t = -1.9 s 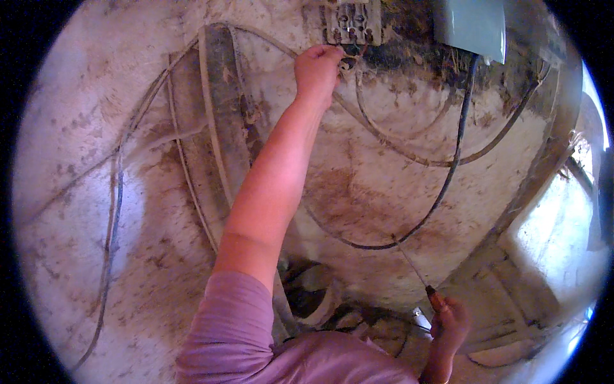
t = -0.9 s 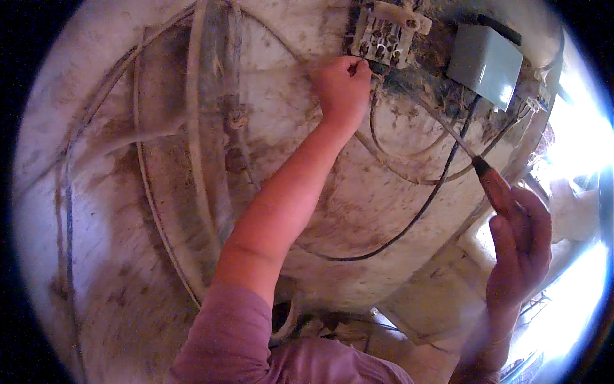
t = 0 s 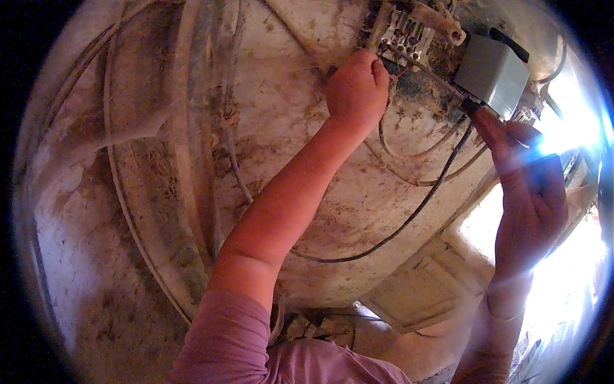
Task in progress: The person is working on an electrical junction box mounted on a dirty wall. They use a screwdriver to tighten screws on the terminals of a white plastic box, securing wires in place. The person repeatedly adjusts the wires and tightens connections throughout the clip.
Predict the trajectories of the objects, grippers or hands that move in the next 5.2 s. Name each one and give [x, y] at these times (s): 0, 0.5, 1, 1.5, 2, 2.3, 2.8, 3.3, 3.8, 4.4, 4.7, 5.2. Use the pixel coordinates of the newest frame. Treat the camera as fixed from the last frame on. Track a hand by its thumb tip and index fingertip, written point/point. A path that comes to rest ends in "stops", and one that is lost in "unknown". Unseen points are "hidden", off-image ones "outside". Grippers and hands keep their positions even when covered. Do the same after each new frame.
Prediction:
screwdriver with orange handle: [468, 105] [467, 101] [466, 70] [466, 56] [466, 56] [466, 54] [463, 51] [460, 51] [457, 50] [451, 47] [449, 40] [455, 41]
left hand: [378, 65]/[373, 68] [377, 66]/[373, 68] [380, 65]/[381, 72] [380, 61]/[379, 68] [376, 58]/[372, 63] [381, 61]/[376, 66] [383, 65]/[388, 70] [381, 59]/[386, 67] [373, 63]/[372, 67] [372, 62]/[367, 68] [376, 59]/[371, 62] [378, 63]/[373, 70]
right hand: [503, 148]/[510, 132] [504, 144]/[509, 123] [500, 90]/[507, 84] [498, 58]/[504, 53] [500, 54]/[504, 49] [498, 51]/[502, 46] [494, 52]/[498, 47] [489, 53]/[493, 49] [488, 44]/[492, 41] [486, 51]/[489, 47] [496, 48]/[499, 45] [510, 48]/[512, 45]

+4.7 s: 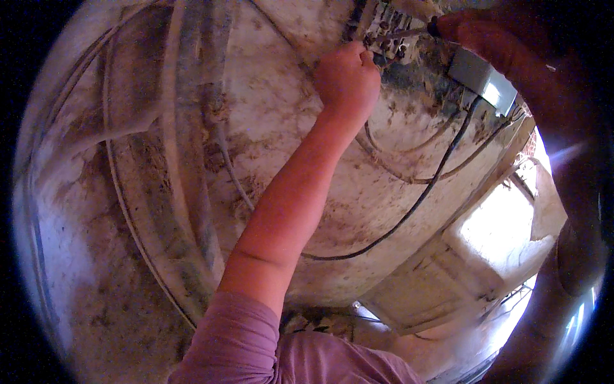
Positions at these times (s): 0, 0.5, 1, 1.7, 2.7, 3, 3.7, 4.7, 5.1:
screwdriver with orange handle: [434, 28] [441, 29] [434, 36] [446, 30] [459, 92] [483, 216] [451, 142] [417, 107] [431, 141]
dusty cable with split wire ends: [383, 68] [387, 69] [375, 70] [382, 70] [376, 72] [393, 68] [396, 90] [391, 93] [391, 93]
left hand: [366, 53]/[362, 57] [369, 58]/[364, 65] [357, 57]/[353, 64] [372, 55]/[373, 65] [368, 63]/[367, 72] [392, 74]/[388, 75] [396, 93]/[398, 86] [381, 86]/[387, 87] [385, 91]/[386, 88]
right hand: [483, 32]/[489, 31] [499, 32]/[503, 31] [487, 30]/[492, 30] [507, 44]/[509, 43] [505, 122]/[504, 119] [479, 225]/[459, 209] [431, 130]/[426, 149] [401, 92]/[387, 105] [411, 131]/[417, 125]

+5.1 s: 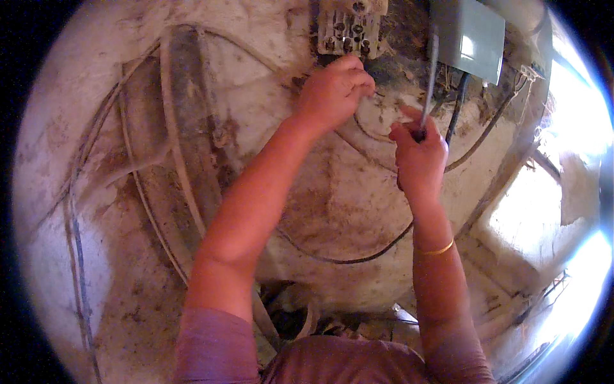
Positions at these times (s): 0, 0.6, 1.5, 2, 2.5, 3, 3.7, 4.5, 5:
screwdriver with orange handle: [421, 131] [405, 94] [411, 96] [406, 101] [409, 96] [422, 176] [428, 206] [419, 212] [419, 216]
dusty cable with split wire ends: [372, 91] [378, 88] [379, 90] [376, 88] [371, 82] [352, 74] [349, 72] stops
left hand: [365, 90]/[367, 87] [369, 91]/[370, 84] [372, 91]/[372, 85] [367, 88]/[367, 83] [365, 81]/[363, 75] [337, 65]/[335, 72] [331, 64]/[329, 72] [332, 62]/[330, 64] [328, 59]/[328, 62]
right hand: [397, 125]/[404, 118] [385, 87]/[396, 97] [388, 89]/[386, 100] [384, 91]/[390, 96] [390, 82]/[388, 103] [401, 160]/[401, 181] [408, 196]/[410, 212] [400, 207]/[402, 220] [400, 212]/[400, 226]

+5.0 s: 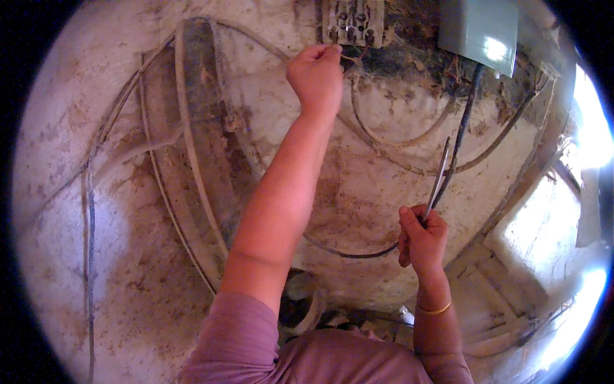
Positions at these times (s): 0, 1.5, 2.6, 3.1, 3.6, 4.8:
screwdriver with orange handle: [425, 215] [394, 286] [462, 247] [391, 67] [374, 60] [330, 8]
dusty cable with split wire ends: [354, 60] [350, 62] [357, 62] [366, 59] [369, 58] [364, 57]
left hand: [336, 49]/[336, 52] [340, 52]/[343, 58] [348, 48]/[345, 51] [353, 49]/[353, 54] [353, 50]/[354, 56] [347, 49]/[349, 57]
right hand: [404, 209]/[404, 224] [376, 292]/[379, 298] [475, 284]/[488, 261] [432, 108]/[430, 68] [407, 95]/[401, 57] [363, 48]/[335, 24]

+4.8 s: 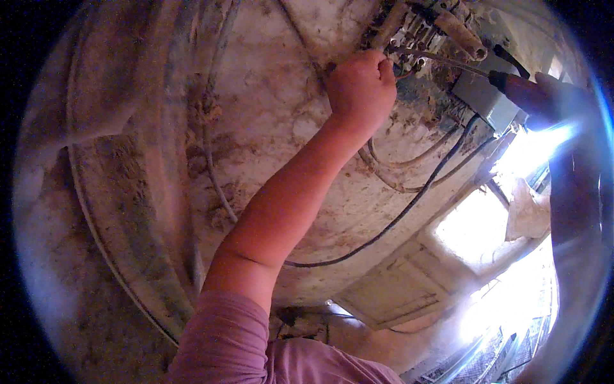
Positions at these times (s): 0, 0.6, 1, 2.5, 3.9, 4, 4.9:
screwdriver with orange handle: [497, 80] [506, 82] [523, 100] [505, 81] [509, 85] [489, 76] [508, 113]
dusty cable with split wire ends: [399, 78] [413, 81] [432, 86] [409, 81] [415, 82] [393, 76] [417, 81]
left hand: [386, 63]/[380, 70] [397, 67]/[392, 71] [406, 67]/[401, 72] [390, 64]/[385, 70] [398, 65]/[392, 66] [391, 63]/[385, 65] [394, 66]/[389, 70]
right hand: [502, 131]/[493, 95] [506, 137]/[501, 100] [515, 134]/[511, 96] [541, 111]/[522, 68] [539, 139]/[521, 98] [536, 138]/[517, 98] [533, 144]/[521, 125]

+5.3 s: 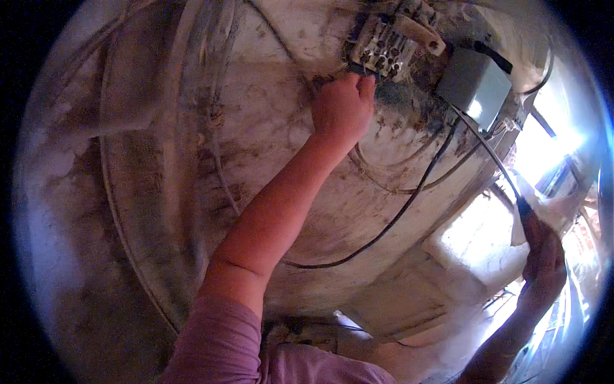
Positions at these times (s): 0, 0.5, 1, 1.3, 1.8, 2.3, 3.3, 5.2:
screwdriver with orange handle: [522, 204] [470, 286] [462, 291] [450, 291] [440, 297] [424, 301] [413, 309] [368, 76]
dusty cable with split wire ends: [371, 76] [347, 79] [351, 78] [347, 77] [344, 75] [344, 76] [362, 84] [358, 80]
left hand: [369, 82]/[360, 88] [351, 86]/[339, 92] [358, 71]/[352, 80] [355, 73]/[351, 78] [350, 73]/[349, 78] [344, 78]/[336, 70] [367, 83]/[368, 76] [362, 81]/[361, 62]
right hand: [547, 237]/[543, 223] [481, 304]/[472, 297] [474, 311]/[463, 302] [464, 305]/[451, 297] [452, 311]/[440, 306] [439, 316]/[430, 330] [420, 317]/[413, 322] [371, 87]/[377, 88]

